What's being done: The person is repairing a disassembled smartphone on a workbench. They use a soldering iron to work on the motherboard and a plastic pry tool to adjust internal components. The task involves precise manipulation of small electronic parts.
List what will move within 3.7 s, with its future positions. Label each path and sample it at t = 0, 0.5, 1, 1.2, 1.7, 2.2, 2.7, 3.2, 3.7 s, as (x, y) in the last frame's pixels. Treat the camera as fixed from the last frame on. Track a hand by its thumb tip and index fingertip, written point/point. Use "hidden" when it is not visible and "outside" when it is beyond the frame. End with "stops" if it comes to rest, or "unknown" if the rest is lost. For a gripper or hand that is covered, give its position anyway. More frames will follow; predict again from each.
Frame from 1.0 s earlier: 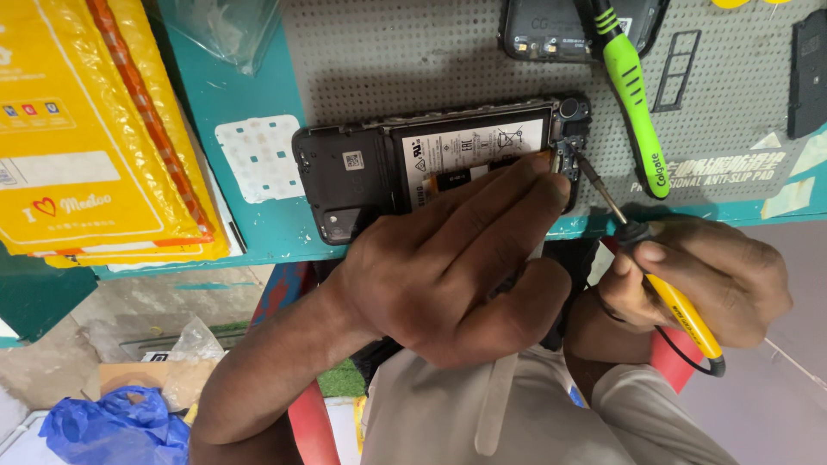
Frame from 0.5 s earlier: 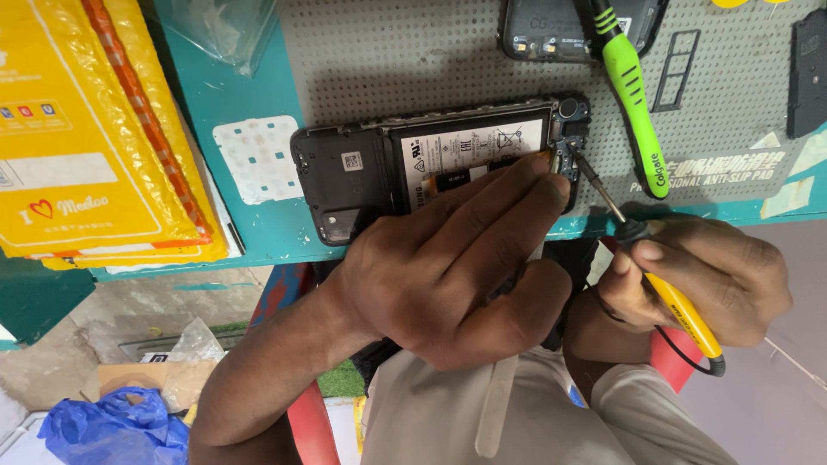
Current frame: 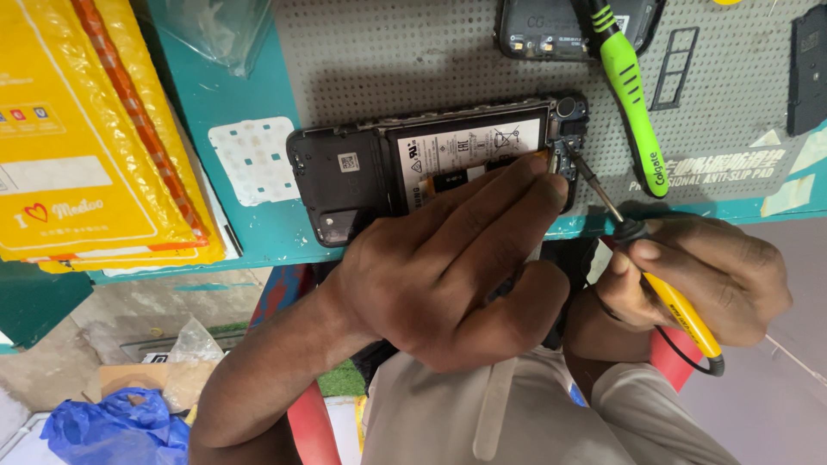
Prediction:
yellow-handled soldering iron: (647, 265) (649, 266) (650, 266) (652, 269) (649, 267) (685, 274) (698, 292) (658, 273) (655, 270)
flat metal pry tool: (494, 403) (493, 404) (494, 404) (494, 405) (494, 403) (494, 405) (494, 407) (495, 380) (494, 366)
left hand: (531, 255)/(526, 258) (530, 254)/(525, 257) (534, 255)/(524, 258) (532, 256)/(522, 260) (534, 256)/(524, 254) (533, 260)/(524, 258) (532, 263)/(517, 261) (528, 246)/(507, 259) (530, 244)/(511, 253)
right hand: (615, 249)/(643, 238) (616, 252)/(648, 241) (618, 254)/(644, 241) (617, 259)/(652, 243) (616, 256)/(651, 243) (651, 280)/(703, 256) (663, 291)/(717, 270) (631, 262)/(678, 252) (626, 257)/(683, 248)

